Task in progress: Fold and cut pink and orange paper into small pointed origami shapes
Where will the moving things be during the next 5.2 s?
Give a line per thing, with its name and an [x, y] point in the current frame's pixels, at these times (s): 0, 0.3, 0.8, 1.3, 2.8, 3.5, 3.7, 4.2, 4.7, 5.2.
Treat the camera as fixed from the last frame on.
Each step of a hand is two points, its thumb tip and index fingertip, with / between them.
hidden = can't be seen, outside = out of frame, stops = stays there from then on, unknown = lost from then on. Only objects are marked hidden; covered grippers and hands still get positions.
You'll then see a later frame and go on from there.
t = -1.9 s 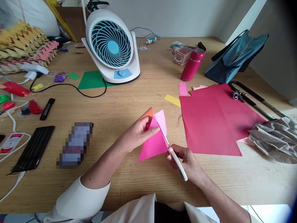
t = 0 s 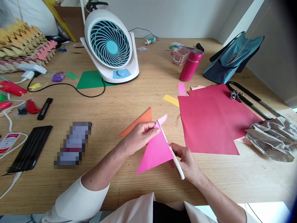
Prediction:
pink paper sheet: [155, 151] [156, 148] [130, 141] [139, 141] [178, 121] [181, 123] [180, 127] [167, 133] [156, 135] [150, 139]
white-handled scissors: [172, 152] [174, 141] [196, 128] [200, 131] stops
orange paper sheet: [142, 120] [142, 120] [142, 120] [142, 120] [132, 130] [144, 138] [146, 137] [146, 142] [146, 148] [147, 149]
pink paper offcut strip: [162, 120] [90, 94] stops
left hand: [161, 129]/[152, 138] [160, 126]/[151, 134] [129, 126]/[126, 128] [132, 127]/[130, 129] [155, 119]/[150, 111] [151, 115]/[156, 113] [153, 116]/[155, 115] [150, 116]/[147, 113] [142, 120]/[136, 118] [138, 125]/[137, 124]
right hand: [166, 156]/[172, 161] [170, 146]/[175, 151] [197, 132]/[201, 131] [149, 140]/[149, 140] [179, 124]/[174, 119] [180, 125]/[176, 121] [181, 130]/[175, 125] [174, 135]/[165, 127] [159, 137]/[158, 132] [157, 142]/[163, 147]

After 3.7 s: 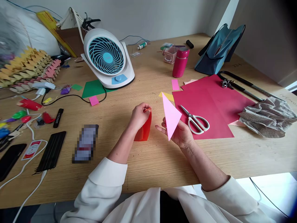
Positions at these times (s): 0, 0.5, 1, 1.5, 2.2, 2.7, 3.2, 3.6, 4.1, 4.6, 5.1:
pink paper sheet: [171, 116] [160, 123] [154, 127] [148, 130] [151, 134] [152, 133] [152, 132] [152, 131] [151, 131] [146, 137] [146, 141]
orange paper sheet: [144, 128] [144, 131] [143, 136] [145, 137] [147, 145] [147, 146] [145, 145] [148, 145] [149, 140] [145, 150] [144, 153]
left hand: [150, 111]/[151, 110] [146, 111]/[143, 109] [139, 115]/[135, 115] [137, 120]/[136, 120] [145, 132]/[138, 135] [143, 131]/[135, 135] [141, 138]/[145, 124] [139, 135]/[142, 134] [141, 137]/[141, 136] [130, 146]/[135, 142] [127, 154]/[136, 148]
right hand: [172, 118]/[168, 115] [165, 122]/[159, 118] [156, 128]/[155, 124] [155, 133]/[160, 136] [156, 128]/[159, 122] [152, 131]/[155, 129] [154, 127]/[156, 127] [156, 130]/[158, 123] [157, 134]/[159, 133] [159, 141]/[158, 142] [157, 146]/[156, 149]

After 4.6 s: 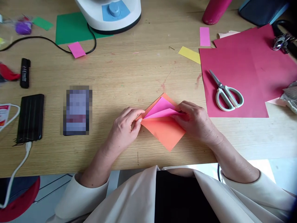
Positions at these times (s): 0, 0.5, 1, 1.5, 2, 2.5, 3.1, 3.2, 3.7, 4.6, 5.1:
pink paper sheet: [161, 110] [160, 114] [167, 126] [180, 120] [177, 121] [178, 122] [179, 121] [179, 121] [176, 114] [177, 114] [173, 113]
orange paper sheet: [165, 126] [164, 129] [164, 121] [166, 117] [163, 111] [161, 108] [162, 108] [161, 108] [159, 107] [164, 103] [161, 104]
left hand: [139, 119]/[146, 115] [134, 128]/[147, 122] [141, 137]/[149, 129] [155, 142]/[155, 128] [165, 143]/[167, 130] [163, 143]/[170, 130] [162, 144]/[170, 130] [162, 143]/[170, 130] [168, 145]/[172, 128] [174, 130]/[172, 116] [170, 129]/[172, 118]
right hand: [177, 115]/[178, 117] [174, 122]/[173, 124] [185, 127]/[181, 128] [197, 120]/[192, 121] [194, 120]/[189, 120] [193, 118]/[186, 118] [196, 119]/[188, 119] [195, 118]/[186, 118] [193, 113]/[186, 116] [195, 120]/[191, 110] [191, 113]/[189, 110]

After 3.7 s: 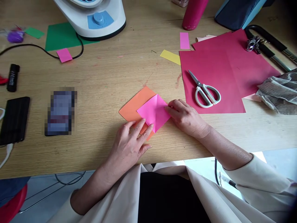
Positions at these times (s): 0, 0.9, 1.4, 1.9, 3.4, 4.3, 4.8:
pink paper sheet: [155, 113] [156, 112] [152, 111] [152, 114] [160, 102] [155, 112] [154, 112]
orange paper sheet: [139, 106] [142, 102] [140, 103] [141, 101] [157, 79] [153, 85] [155, 84]
left hand: [149, 143]/[152, 126] [154, 128]/[153, 115] [150, 127]/[152, 116] [152, 127]/[152, 115] [141, 110]/[142, 99] [150, 107]/[145, 107] [152, 109]/[150, 103]
right hand: [171, 111]/[167, 114] [171, 117]/[166, 107] [169, 111]/[165, 108] [169, 116]/[166, 114] [169, 102]/[170, 111] [162, 107]/[169, 114] [160, 111]/[167, 114]

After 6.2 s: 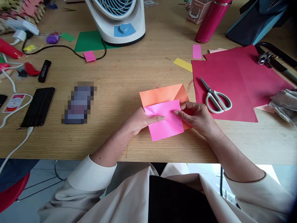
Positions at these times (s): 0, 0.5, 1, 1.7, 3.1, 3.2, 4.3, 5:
pink paper sheet: [165, 120] [164, 119] [164, 119] [165, 120] [159, 109] [159, 109] [160, 105] [163, 110]
orange paper sheet: [165, 100] [165, 99] [165, 100] [166, 99] [166, 88] [166, 88] [166, 85] [167, 91]
left hand: [168, 119]/[166, 103] [167, 118]/[166, 104] [168, 118]/[166, 105] [168, 119]/[165, 103] [162, 108]/[158, 98] [162, 108]/[157, 99] [156, 103]/[159, 96] [160, 109]/[165, 101]
right hand: [174, 114]/[176, 115] [173, 113]/[177, 115] [174, 112]/[177, 115] [175, 111]/[178, 112] [172, 113]/[180, 118] [172, 113]/[180, 118] [180, 108]/[188, 90] [176, 107]/[179, 113]

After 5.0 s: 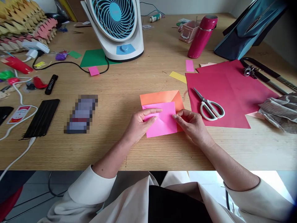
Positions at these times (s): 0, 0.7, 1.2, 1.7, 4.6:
pink paper sheet: [161, 119] [160, 120] [159, 119] [158, 119] [143, 110]
orange paper sheet: [163, 102] [164, 103] [163, 101] [160, 99] [146, 95]
left hand: [157, 118]/[162, 111] [157, 117]/[163, 113] [157, 116]/[160, 111] [154, 115]/[158, 109] [141, 110]/[139, 102]
right hand: [172, 116]/[175, 121] [171, 118]/[176, 123] [173, 118]/[176, 112] [174, 119]/[171, 112] unknown

